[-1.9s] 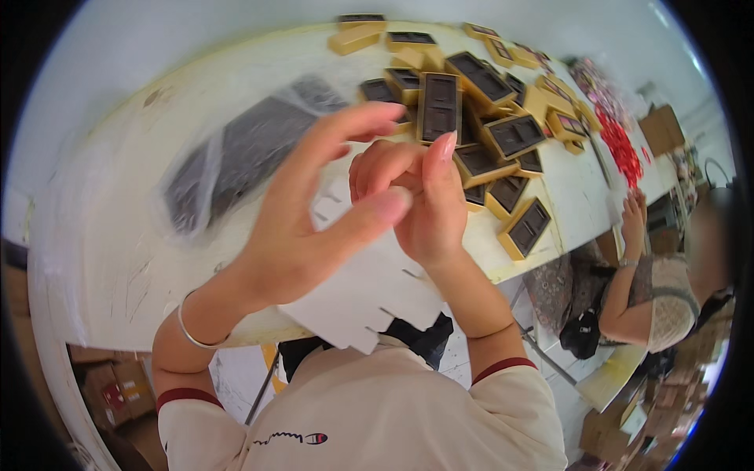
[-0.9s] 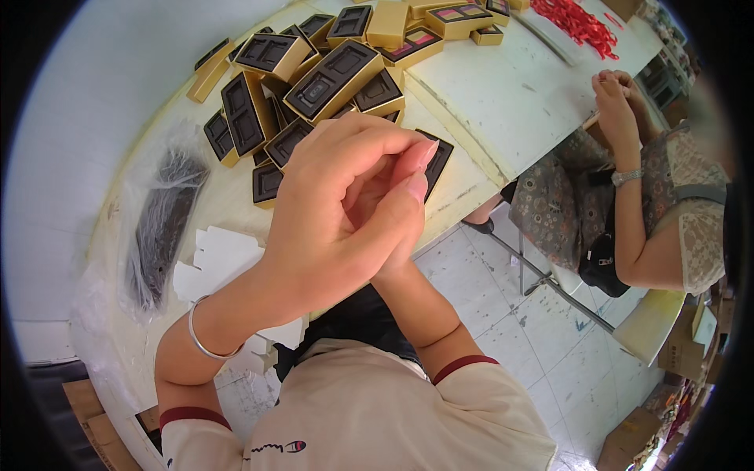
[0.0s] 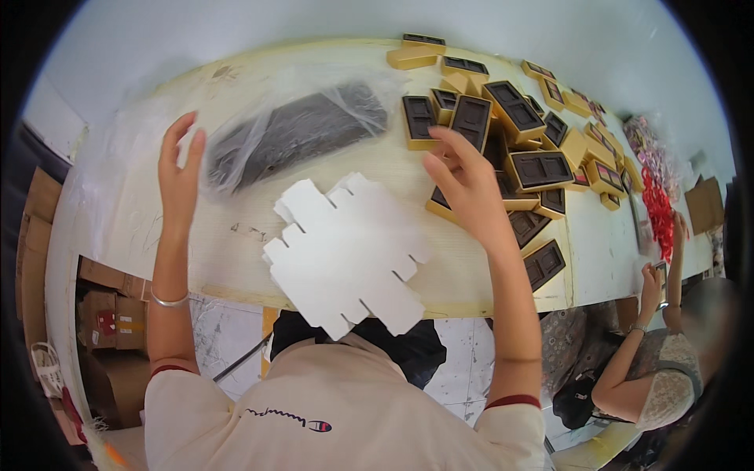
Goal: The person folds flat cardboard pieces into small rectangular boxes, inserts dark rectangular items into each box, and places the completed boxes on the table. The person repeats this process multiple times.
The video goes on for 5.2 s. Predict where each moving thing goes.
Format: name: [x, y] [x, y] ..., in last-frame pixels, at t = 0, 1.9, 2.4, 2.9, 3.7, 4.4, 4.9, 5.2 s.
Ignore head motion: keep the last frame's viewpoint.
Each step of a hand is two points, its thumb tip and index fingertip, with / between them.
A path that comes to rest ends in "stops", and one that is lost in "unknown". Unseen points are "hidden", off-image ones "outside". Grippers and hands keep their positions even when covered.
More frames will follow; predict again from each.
clear plastic bag: [295, 132] [375, 25] hidden hidden [94, 187] [148, 166] stops
stack of dark plastic trays: hidden hidden hidden [434, 38] [434, 38] [536, 83] [538, 79] [496, 25]
left hand: [206, 138]/[202, 121] [286, 80]/[298, 85] unknown

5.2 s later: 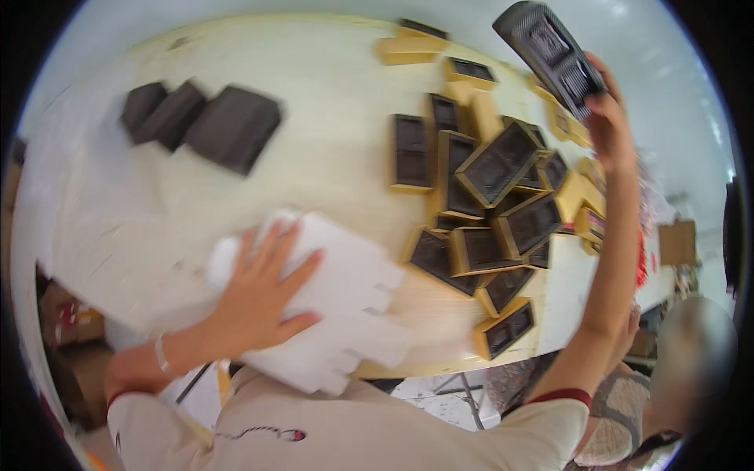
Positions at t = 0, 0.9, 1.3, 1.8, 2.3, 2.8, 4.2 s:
stack of dark plastic trays: [141, 108] [141, 108] [141, 108] [141, 108] [141, 108] [141, 117] [191, 136]
thin stack of dark plastic trays: [177, 114] [177, 114] [177, 114] [230, 127] [275, 129] [265, 126] [237, 133]
thick stack of dark plastic trays: [234, 128] [251, 115] [272, 119] [288, 128] [311, 132] [298, 132] [280, 132]
stack of dark plastic trays: [550, 59] [310, 130] [314, 136] [333, 138] [351, 137] [346, 138] [343, 128]
left hand: [313, 318]/[314, 255] [241, 132]/[226, 99] [267, 135]/[263, 111] [230, 115]/[223, 105] [281, 109]/[281, 112] [127, 108]/[108, 110] [176, 122]/[189, 125]
right hand: [580, 94]/[565, 52] [352, 120]/[331, 97] [317, 107]/[318, 85] [316, 115]/[337, 87] [328, 116]/[346, 89] [325, 117]/[342, 90] [284, 147]/[296, 94]

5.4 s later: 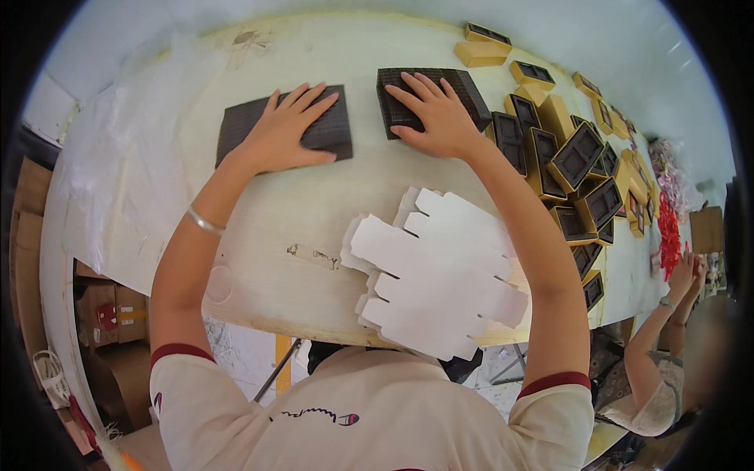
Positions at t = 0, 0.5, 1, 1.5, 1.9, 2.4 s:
stack of dark plastic trays: [277, 130] [278, 150] [388, 88] [423, 108] stops
thick stack of dark plastic trays: [412, 102] [422, 89] [422, 89] hidden hidden hidden
stack of dark plastic trays: [465, 101] [484, 101] [484, 101] [484, 101] [484, 101] hidden
left hand: [328, 160]/[337, 95] [237, 162]/[224, 144] [362, 120]/[408, 68] [438, 159]/[471, 116] [400, 324]/[410, 263] [415, 345]/[415, 314]
right hand: [396, 128]/[389, 86] [333, 139]/[356, 111] [429, 138]/[432, 158] [466, 322]/[489, 281] [456, 341]/[465, 300] [471, 337]/[470, 303]

